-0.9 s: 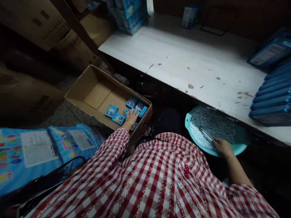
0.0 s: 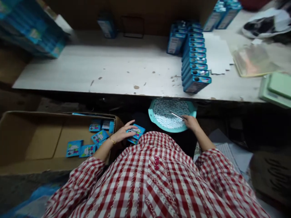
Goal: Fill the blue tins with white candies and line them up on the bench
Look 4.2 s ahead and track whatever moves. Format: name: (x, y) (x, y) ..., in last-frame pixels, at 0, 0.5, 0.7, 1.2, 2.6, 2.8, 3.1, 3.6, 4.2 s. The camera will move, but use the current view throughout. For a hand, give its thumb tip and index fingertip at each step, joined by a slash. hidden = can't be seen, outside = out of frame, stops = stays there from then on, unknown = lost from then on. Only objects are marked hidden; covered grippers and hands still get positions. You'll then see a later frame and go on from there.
narrow metal scoop: (178, 116) (171, 117) (168, 118) (178, 114) (169, 118) (168, 119) (171, 117) (175, 114) (174, 113)
blue candy tin: (136, 131) (134, 128) (140, 116) (157, 107) (161, 114) (160, 112) (159, 109) (166, 113) (167, 113)
left hand: (135, 134)/(137, 129) (134, 133)/(134, 125) (141, 120)/(138, 113) (158, 110)/(156, 105) (162, 111)/(158, 111) unknown

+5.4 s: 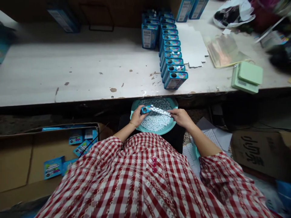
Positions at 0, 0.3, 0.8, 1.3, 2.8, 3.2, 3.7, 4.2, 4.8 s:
narrow metal scoop: (161, 111) (156, 112) (156, 114) (155, 115) (154, 119) (160, 112) (154, 111) (158, 115) (160, 116)
blue candy tin: (147, 110) (152, 111) (143, 113) (141, 109) (141, 108) (147, 109) (150, 111) (145, 94) (144, 75)
left hand: (147, 113)/(145, 107) (149, 115)/(149, 109) (144, 111)/(139, 111) (141, 110)/(137, 105) (143, 112)/(138, 106) (147, 113)/(145, 107) (148, 114)/(148, 108) (145, 101)/(141, 89) (77, 110)/(80, 109)
right hand: (170, 115)/(164, 113) (162, 112)/(161, 114) (163, 117)/(161, 118) (160, 118)/(156, 116) (161, 122)/(155, 122) (170, 114)/(162, 115) (162, 111)/(161, 114) (167, 117)/(162, 114) (167, 118)/(163, 116)

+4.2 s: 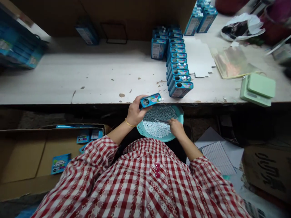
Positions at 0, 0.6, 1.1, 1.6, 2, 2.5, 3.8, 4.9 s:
narrow metal scoop: (162, 122) (164, 122) (164, 122) (163, 121) (164, 114) (155, 125) (164, 116) (159, 118)
blue candy tin: (151, 101) (151, 83) stops
blue candy tin: (100, 134) hidden hidden (101, 132) (137, 117) (140, 115) (152, 117) (150, 117)
left hand: (150, 107)/(147, 96) (88, 111)/(91, 111) unknown

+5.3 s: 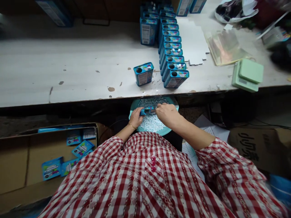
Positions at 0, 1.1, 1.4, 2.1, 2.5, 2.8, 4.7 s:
narrow metal scoop: (152, 110) (155, 114) (150, 113) (152, 116) (154, 118) (155, 114) (158, 122)
blue candy tin: (147, 111) (144, 111) (146, 113) (141, 109) (139, 108) (144, 111) hidden
left hand: (143, 115)/(144, 109) (141, 115)/(141, 108) (143, 116)/(144, 110) (139, 114)/(137, 108) (138, 113)/(135, 107) (141, 115)/(142, 109) unknown
right hand: (159, 112)/(159, 114) (164, 116)/(158, 115) (156, 113)/(156, 116) (157, 120)/(155, 121) (160, 121)/(156, 121) (164, 116)/(158, 117) (166, 122)/(162, 124)

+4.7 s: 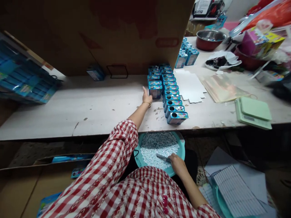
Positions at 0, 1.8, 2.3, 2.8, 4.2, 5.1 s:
narrow metal scoop: (163, 157) (163, 152) (159, 149) (157, 154) hidden (155, 148)
blue candy tin: hidden (90, 161) (138, 171) (138, 156) (144, 142) (153, 146)
right hand: (172, 159)/(168, 160) (169, 156)/(166, 154) (166, 154)/(164, 152) (163, 157)/(159, 156) unknown

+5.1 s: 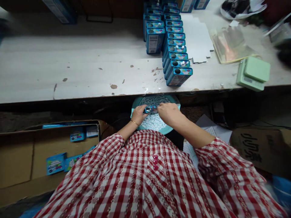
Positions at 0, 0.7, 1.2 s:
narrow metal scoop: (154, 109) (154, 119) (155, 111)
blue candy tin: (151, 110) (141, 105) (148, 110)
left hand: (148, 113)/(148, 107) (142, 109)/(138, 104) (147, 113)/(147, 107)
right hand: (162, 110)/(160, 113) (161, 122)/(156, 121) (165, 113)/(161, 114)

